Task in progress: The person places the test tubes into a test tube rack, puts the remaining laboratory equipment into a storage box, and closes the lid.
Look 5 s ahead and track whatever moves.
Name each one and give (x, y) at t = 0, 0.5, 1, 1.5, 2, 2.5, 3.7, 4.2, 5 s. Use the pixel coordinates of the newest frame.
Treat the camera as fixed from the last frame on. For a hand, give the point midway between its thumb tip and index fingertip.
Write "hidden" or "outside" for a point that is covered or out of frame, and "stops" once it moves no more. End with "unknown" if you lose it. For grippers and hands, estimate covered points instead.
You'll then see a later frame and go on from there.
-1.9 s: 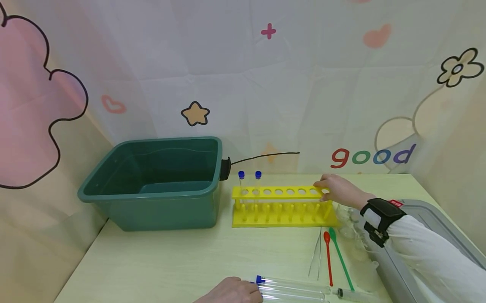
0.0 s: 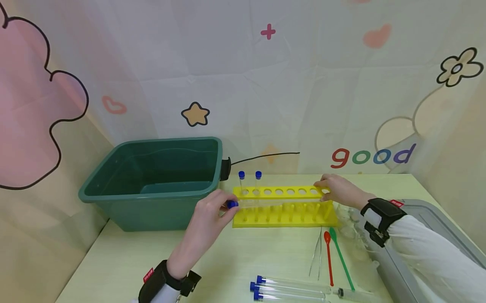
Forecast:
clear test tube with blue cap: (263, 203) (265, 187) (259, 185) (258, 182) (260, 180) (264, 181) (267, 192) stops
left hand: (242, 203) (249, 184) (251, 179) (256, 171) (260, 168) (267, 167) (273, 173) (272, 168) (276, 207)

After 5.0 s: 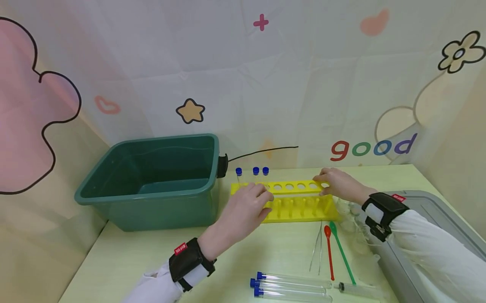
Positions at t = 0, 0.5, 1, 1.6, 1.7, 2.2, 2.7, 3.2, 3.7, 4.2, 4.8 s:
clear test tube with blue cap: (292, 295) (292, 295) (292, 295) (292, 295) (292, 295) (292, 295) (292, 295) (292, 293) (293, 269) (272, 232) (264, 209)
left hand: (274, 204) (269, 264) (270, 287) (271, 288) (271, 289) (269, 289) (268, 288) (266, 283) (262, 264) (249, 236) (247, 209)

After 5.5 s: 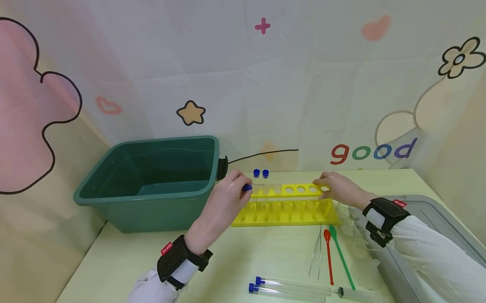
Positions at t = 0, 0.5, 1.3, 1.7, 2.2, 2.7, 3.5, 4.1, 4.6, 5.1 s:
clear test tube with blue cap: (265, 189) (266, 186) (270, 182) (273, 180) (275, 192) stops
left hand: (254, 187) (259, 182) (269, 170) (275, 165) (281, 168) (285, 168) (282, 170) (290, 199) (283, 254) (267, 273)

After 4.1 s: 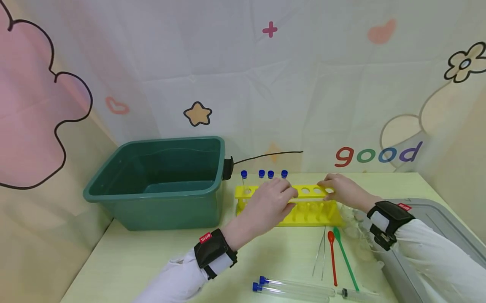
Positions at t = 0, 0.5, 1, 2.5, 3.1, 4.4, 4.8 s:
left hand: (296, 199) (287, 254) (271, 273) (265, 276) (262, 278) (266, 278) (266, 279)

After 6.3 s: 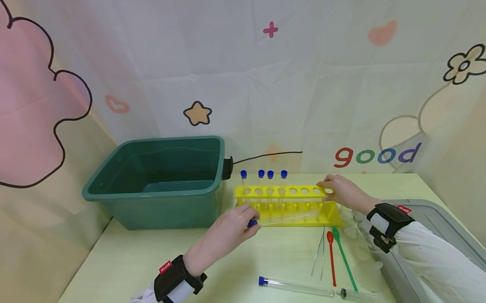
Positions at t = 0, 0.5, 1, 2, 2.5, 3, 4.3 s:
clear test tube with blue cap: (284, 219) (292, 197) (293, 184) (287, 180) (288, 181) (291, 182) (294, 194)
left hand: (262, 220) (272, 199) (277, 184) (283, 172) (285, 172) (292, 172) (299, 174)

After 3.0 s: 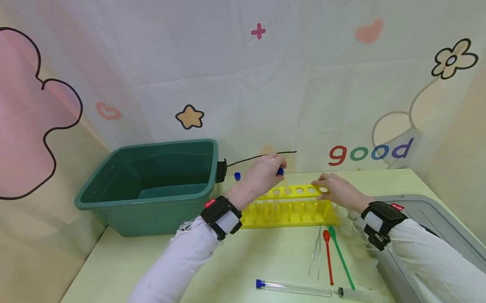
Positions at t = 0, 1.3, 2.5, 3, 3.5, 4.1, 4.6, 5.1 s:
clear test tube with blue cap: (285, 182) (289, 194) stops
left hand: (285, 172) (293, 174) (289, 215) (276, 244) (267, 270) (262, 275) (261, 273) (260, 268)

